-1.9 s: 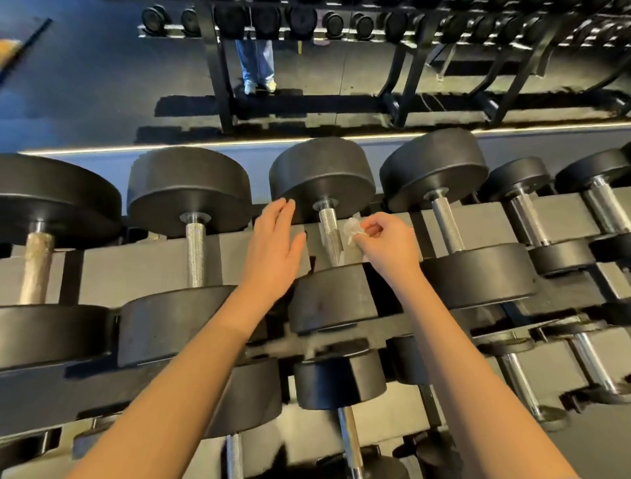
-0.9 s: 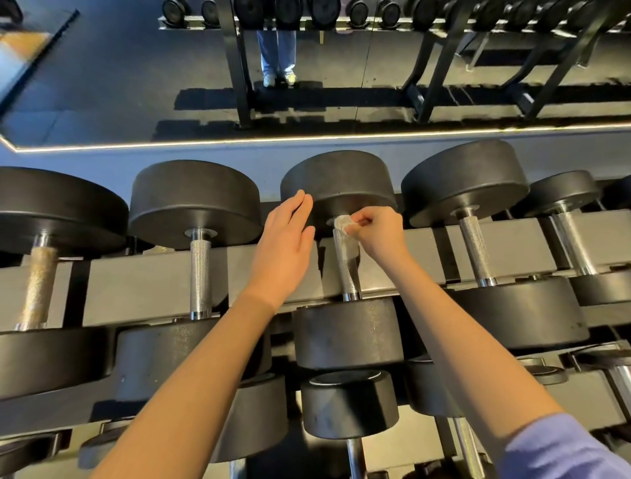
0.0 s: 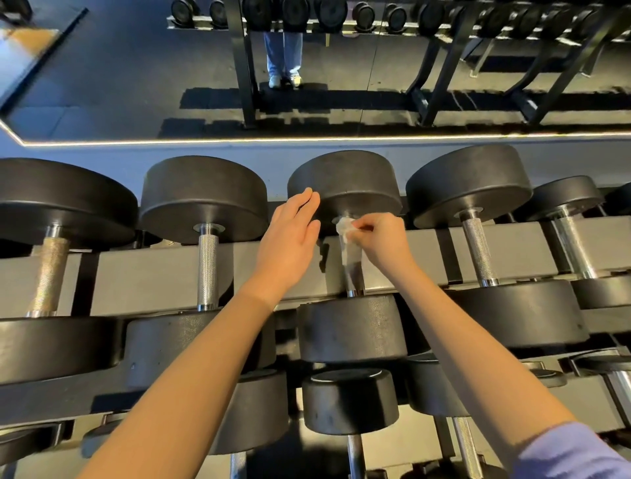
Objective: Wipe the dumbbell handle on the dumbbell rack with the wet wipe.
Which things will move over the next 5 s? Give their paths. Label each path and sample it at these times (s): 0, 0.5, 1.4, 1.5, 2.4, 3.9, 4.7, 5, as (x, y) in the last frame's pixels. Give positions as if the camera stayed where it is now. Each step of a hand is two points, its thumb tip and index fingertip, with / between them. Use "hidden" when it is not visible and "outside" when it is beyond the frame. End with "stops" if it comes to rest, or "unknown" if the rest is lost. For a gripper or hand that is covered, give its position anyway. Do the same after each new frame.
white wet wipe: (346, 230) (338, 240) (356, 261) (355, 271) (341, 253) (360, 271) (474, 243) (471, 224)
left hand: (313, 217)/(313, 187) (312, 216)/(313, 187) (315, 228)/(314, 202) (326, 245)/(328, 226) (345, 254)/(343, 251) (357, 271)/(348, 276) (476, 236)/(471, 236) (473, 216)/(463, 213)
right hand: (353, 234)/(353, 230) (343, 232)/(342, 234) (361, 263)/(359, 259) (361, 277)/(361, 271) (375, 245)/(370, 242) (399, 268)/(389, 269) (529, 252)/(515, 255) (533, 252)/(518, 255)

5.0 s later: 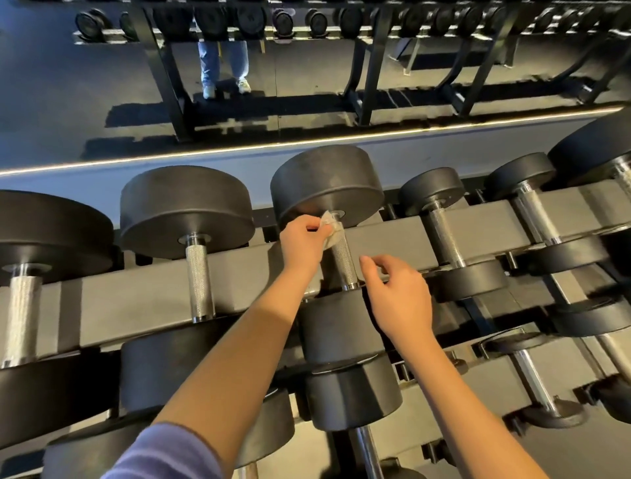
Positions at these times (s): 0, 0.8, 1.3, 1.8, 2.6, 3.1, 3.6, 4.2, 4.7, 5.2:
white wet wipe: (331, 228) (343, 268) (343, 273) (351, 236) (334, 226) (339, 244) (346, 259) (331, 225) (330, 226) (334, 241)
left hand: (330, 221)/(324, 218) (344, 267)/(338, 272) (344, 273)/(340, 279) (352, 230)/(355, 231) (306, 206)/(307, 180) stops
right hand: (365, 255)/(368, 257) (375, 254)/(375, 282) (376, 255)/(373, 281) (354, 242)/(351, 234) (338, 219)/(339, 217) (346, 244)/(347, 228) (350, 261)/(352, 255) (337, 218)/(337, 222) (336, 213)/(336, 216) (341, 240)/(343, 241)

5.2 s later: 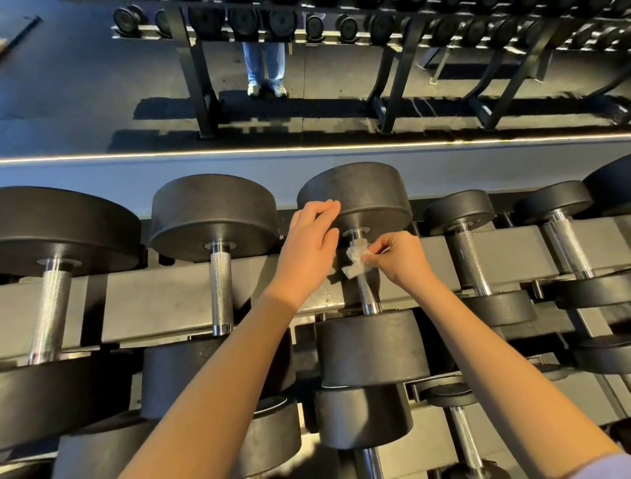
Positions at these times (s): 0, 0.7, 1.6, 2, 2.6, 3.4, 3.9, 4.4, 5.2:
white wet wipe: (357, 258) (375, 271) (407, 470) outside (368, 457) (369, 448) outside (362, 471) (369, 463)
left hand: (332, 225)/(336, 197) (337, 245)/(340, 224) (363, 455)/(364, 417) (358, 452)/(359, 419) (347, 450)/(353, 419) (352, 453)/(355, 422) (357, 473)/(357, 443) (365, 473)/(361, 466) (371, 461)/outside
right hand: (365, 258)/(367, 259) (385, 271)/(388, 268) (414, 475)/(419, 476) outside (376, 459)/(376, 459) (373, 446)/(377, 443) outside outside outside

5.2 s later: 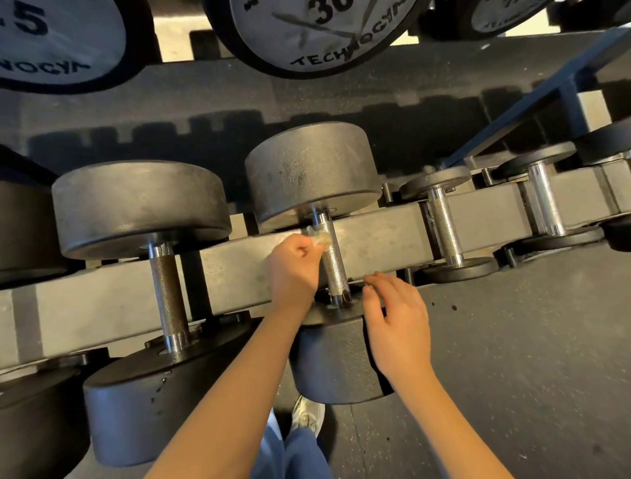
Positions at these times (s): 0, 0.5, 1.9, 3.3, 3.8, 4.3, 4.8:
white wet wipe: (320, 240) (329, 254) (337, 282) (332, 241) (338, 263) (420, 250) (448, 221)
left hand: (323, 241)/(320, 255) (329, 249)/(326, 257) (335, 269)/(336, 273) (313, 205)/(311, 180) (314, 213)/(309, 179) (389, 223)/(395, 203) (443, 195)/(441, 159)
right hand: (369, 288)/(361, 277) (370, 289)/(359, 286) (353, 282)/(349, 266) (333, 239)/(335, 244) (330, 262)/(343, 263) (419, 244)/(423, 245) (455, 218)/(456, 224)

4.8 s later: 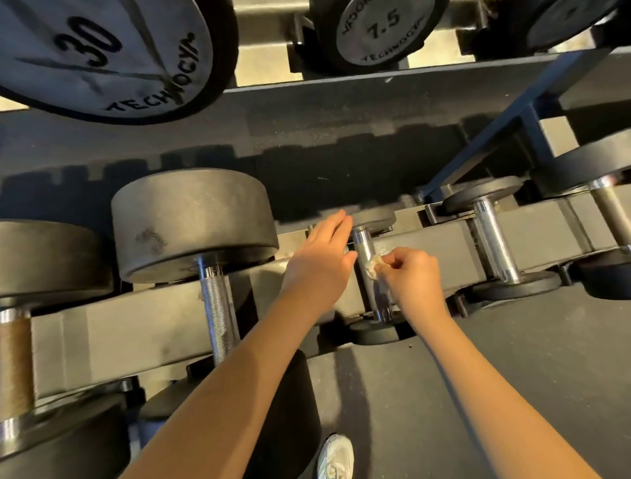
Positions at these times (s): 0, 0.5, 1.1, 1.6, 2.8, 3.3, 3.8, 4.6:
white wet wipe: (375, 268) (377, 274) (376, 300) (367, 275) (368, 276) (354, 249) (357, 256) (371, 300)
left hand: (352, 242)/(349, 202) (351, 240)/(348, 207) (353, 238)/(348, 208) (344, 235)/(344, 209) (363, 263)/(367, 268) (356, 253)/(359, 269) (356, 250)/(357, 269) (368, 291)/(374, 293)
right hand: (382, 265)/(384, 272) (377, 270)/(381, 279) (381, 298)/(387, 307) (373, 268)/(377, 276) (387, 277)/(377, 266) (406, 279)/(393, 274) (403, 282)/(388, 281) (396, 286)/(386, 289)

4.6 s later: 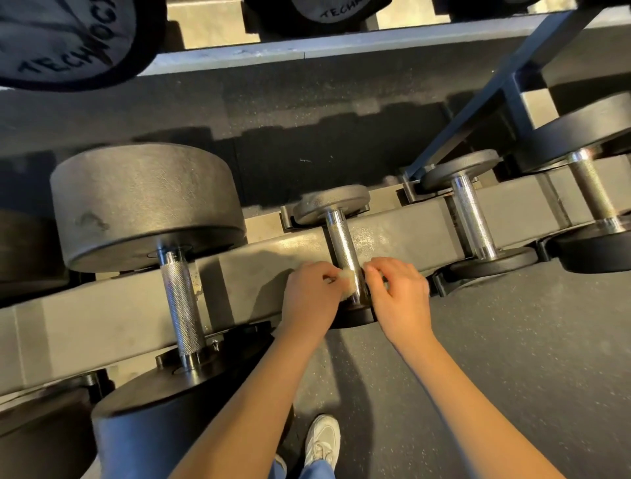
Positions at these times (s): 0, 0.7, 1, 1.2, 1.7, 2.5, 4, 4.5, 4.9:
white wet wipe: (346, 281) (347, 263) (345, 226) (345, 222) (349, 233) (362, 222) outside outside outside
left hand: (343, 273)/(349, 274) (313, 216)/(322, 191) (314, 218)/(319, 191) (314, 217)/(321, 191) (308, 211)/(318, 191) (294, 134)/(297, 91) outside outside outside
right hand: (371, 266)/(362, 270) (352, 268)/(362, 286) (349, 227)/(344, 237) (349, 223)/(345, 226) (351, 232)/(347, 233) (368, 215)/(370, 209) outside outside outside

